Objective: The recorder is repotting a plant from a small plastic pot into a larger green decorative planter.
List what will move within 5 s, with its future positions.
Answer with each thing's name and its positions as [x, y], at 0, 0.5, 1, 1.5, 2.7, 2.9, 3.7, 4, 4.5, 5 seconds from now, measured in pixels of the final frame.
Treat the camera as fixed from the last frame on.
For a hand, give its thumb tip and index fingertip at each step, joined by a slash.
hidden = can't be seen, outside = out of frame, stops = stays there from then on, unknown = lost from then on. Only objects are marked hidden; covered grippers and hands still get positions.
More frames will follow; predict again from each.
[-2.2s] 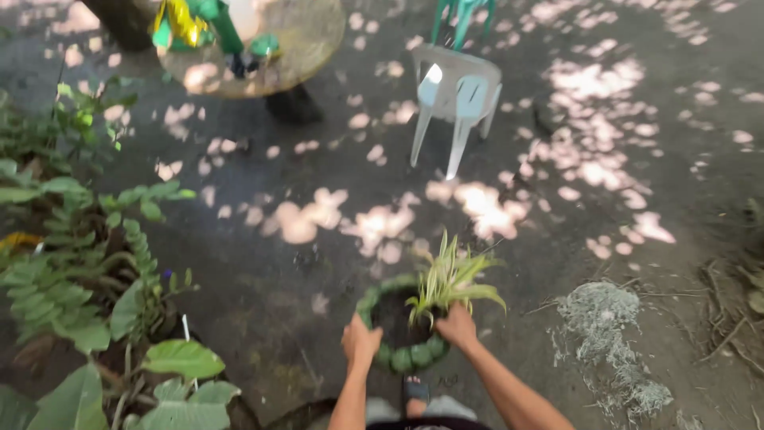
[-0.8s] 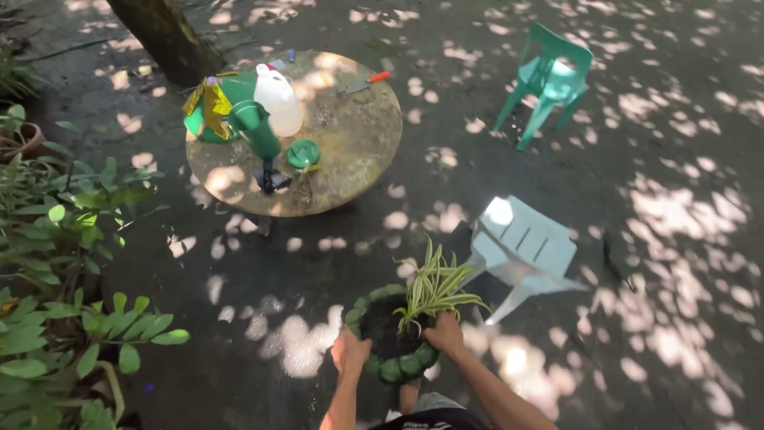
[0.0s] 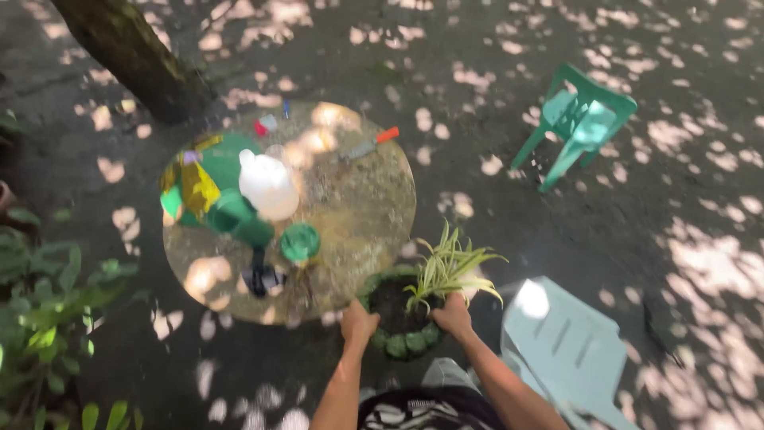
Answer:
green decorative planter with striped plant: [402, 311] [396, 229] [378, 184] [354, 160] [347, 159] [349, 159] [353, 161] stops
left hand: [374, 311]/[358, 302] [379, 241]/[358, 238] [358, 197]/[334, 193] [340, 174]/[323, 176] [348, 174]/[325, 185] [348, 178]/[324, 187] [364, 182]/[337, 193] [381, 183]/[358, 190] [410, 152]/[401, 151] [403, 137]/[388, 141]
right hand: [430, 312]/[436, 285] [420, 224]/[427, 206] [397, 176]/[398, 156] [373, 154]/[375, 141] [359, 152]/[361, 144] [361, 149]/[357, 142] [378, 156]/[370, 148] [392, 155]/[385, 147] [398, 138]/[391, 139] [401, 130]/[394, 131]

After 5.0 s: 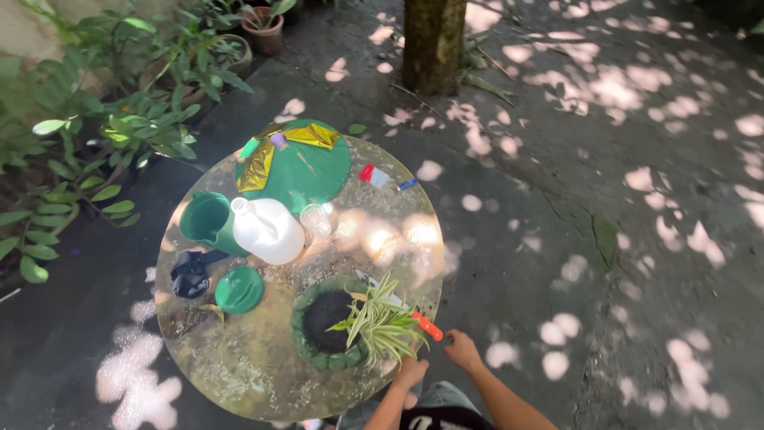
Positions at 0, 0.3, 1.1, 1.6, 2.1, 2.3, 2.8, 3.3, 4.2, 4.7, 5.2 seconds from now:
knife with orange handle: [403, 309] [403, 309] [400, 329] [412, 322] [413, 286] [410, 270] [352, 301] [312, 348] [321, 352] [332, 350] [346, 352]
left hand: [425, 362]/[417, 339] [436, 360]/[422, 338] [434, 347]/[427, 331] [429, 349]/[426, 341] [397, 356]/[394, 355] [351, 370]/[353, 365] [321, 364]/[317, 346] [311, 366]/[317, 349] [310, 359]/[316, 347] [358, 384]/[350, 369] [346, 387]/[344, 369]
right hand: [447, 348]/[446, 337] [439, 350]/[442, 329] [430, 358]/[424, 351] [427, 346]/[424, 347] [431, 282]/[430, 274] [423, 269]/[422, 258] [369, 296]/[367, 286] [326, 343]/[329, 330] [338, 355]/[339, 342] [342, 349]/[346, 336] [352, 356]/[354, 343]

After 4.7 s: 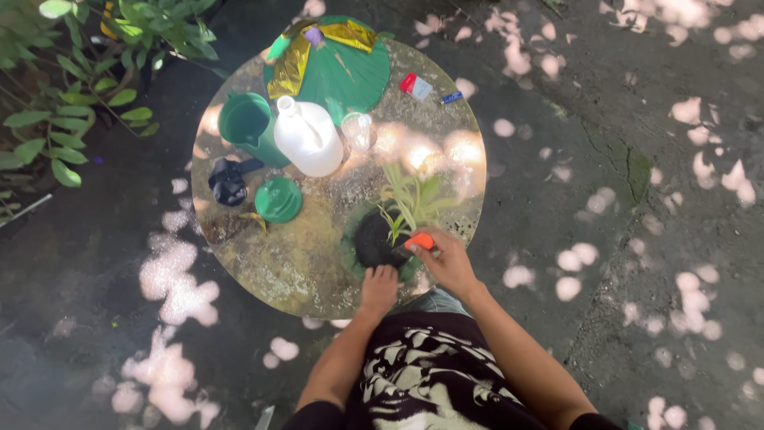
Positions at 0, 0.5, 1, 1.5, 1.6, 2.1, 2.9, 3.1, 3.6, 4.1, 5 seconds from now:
knife with orange handle: [405, 246] [413, 250] [391, 259] [389, 258] [380, 266] [381, 274] [393, 260] [378, 271] [388, 260] [391, 252] [377, 251]
left hand: [402, 286]/[394, 272] [392, 288]/[389, 272] [375, 290]/[379, 270] [374, 293]/[379, 268] [374, 295]/[377, 270] [371, 296]/[382, 273] [371, 301]/[382, 273] [370, 298]/[382, 273] [370, 297]/[382, 271] [370, 297]/[382, 273] [363, 276]/[367, 268]
right hand: [411, 247]/[412, 236] [415, 255]/[415, 244] [394, 264]/[394, 253] [389, 262]/[391, 253] [382, 272]/[383, 262] [383, 283]/[383, 270] [394, 263]/[396, 254] [379, 277]/[379, 266] [387, 261]/[391, 253] [389, 249]/[392, 244] [376, 251]/[380, 245]

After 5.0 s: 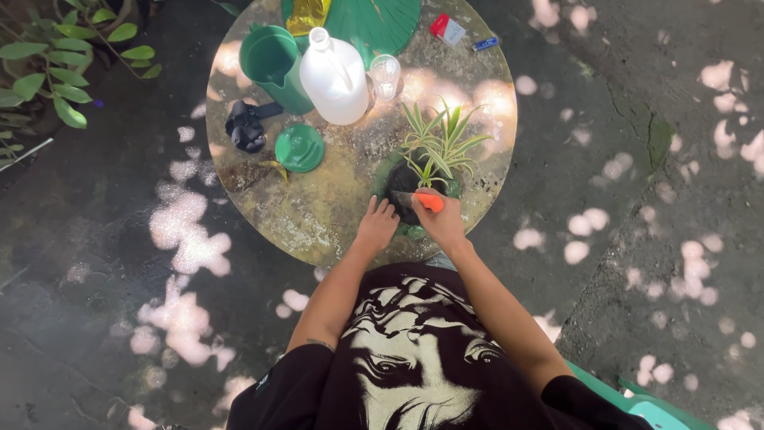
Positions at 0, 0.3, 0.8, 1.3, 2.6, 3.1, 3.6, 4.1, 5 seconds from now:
knife with orange handle: [414, 199] [424, 202] [431, 192] [429, 205] [406, 194] [398, 203] [434, 199] [431, 231] [464, 199]
left hand: [390, 227]/[392, 220] [391, 228]/[395, 218] [396, 234]/[401, 224] [409, 241]/[410, 224] [386, 230]/[390, 212] [383, 224]/[389, 216] [380, 233]/[390, 217] [412, 240]/[417, 232] [424, 248]/[425, 229]
right hand: [414, 199]/[417, 193] [428, 209]/[427, 197] [433, 196]/[433, 188] [434, 215]/[430, 202] [407, 203]/[407, 192] [395, 210]/[399, 199] [432, 210]/[432, 196] [433, 243]/[427, 229] [466, 190]/[461, 189]

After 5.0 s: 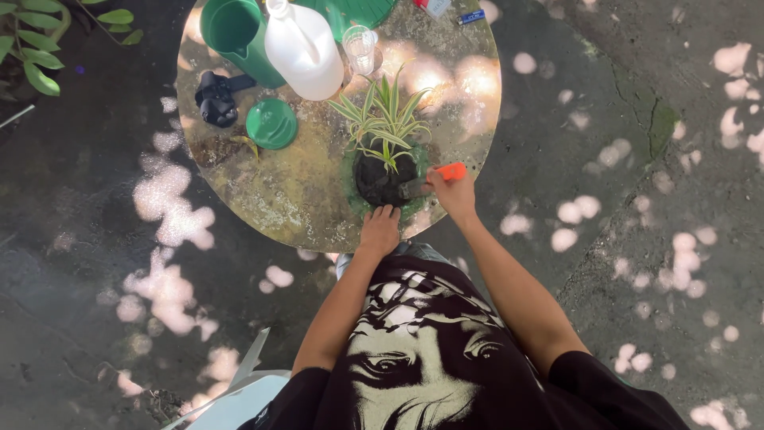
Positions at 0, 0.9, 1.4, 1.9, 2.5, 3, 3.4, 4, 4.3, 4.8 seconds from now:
knife with orange handle: [430, 180] [398, 188] [411, 181] [422, 181] [414, 184] [425, 189] [418, 185] [422, 189] [413, 184] [393, 203]
left hand: [394, 229]/[397, 210] [390, 232]/[396, 209] [387, 231]/[396, 209] [386, 233]/[396, 211] stops
right hand: [432, 172]/[427, 170] [399, 197]/[399, 185] [412, 188]/[412, 178] [422, 184]/[424, 178] [411, 188]/[414, 182] [421, 182]/[423, 183] [413, 175]/[417, 176] [419, 185]/[423, 182] [410, 190]/[414, 179] [387, 215]/[392, 200]

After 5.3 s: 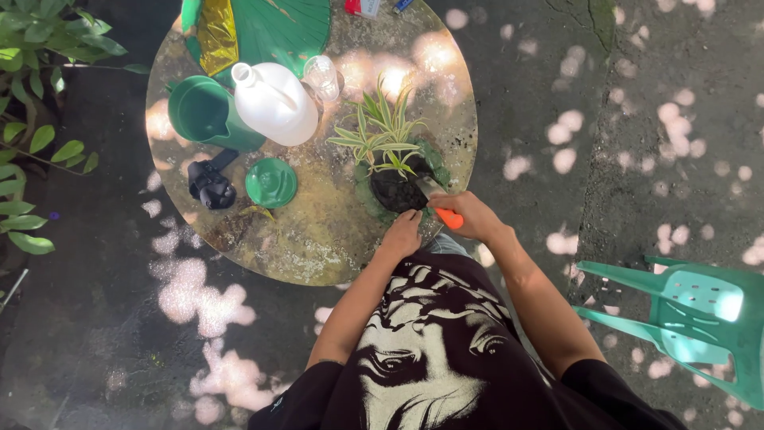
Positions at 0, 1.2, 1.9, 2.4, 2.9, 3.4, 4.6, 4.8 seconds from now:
knife with orange handle: [436, 202] [439, 189] [439, 192] [459, 188] [463, 189] [481, 175] [457, 196] [461, 189]
left hand: [418, 234]/[419, 209] [417, 234]/[418, 209] [390, 221]/[392, 207] [382, 218]/[388, 206] [385, 215]/[387, 208] [421, 236]/[415, 224] [422, 230]/[417, 221] [427, 233]/[419, 217]
right hand: [436, 218]/[430, 205] [437, 195]/[437, 182] [435, 194]/[437, 185] [459, 183]/[459, 179] [462, 181]/[462, 182] [482, 165]/[478, 167] [463, 202]/[453, 193] [466, 198]/[456, 189]

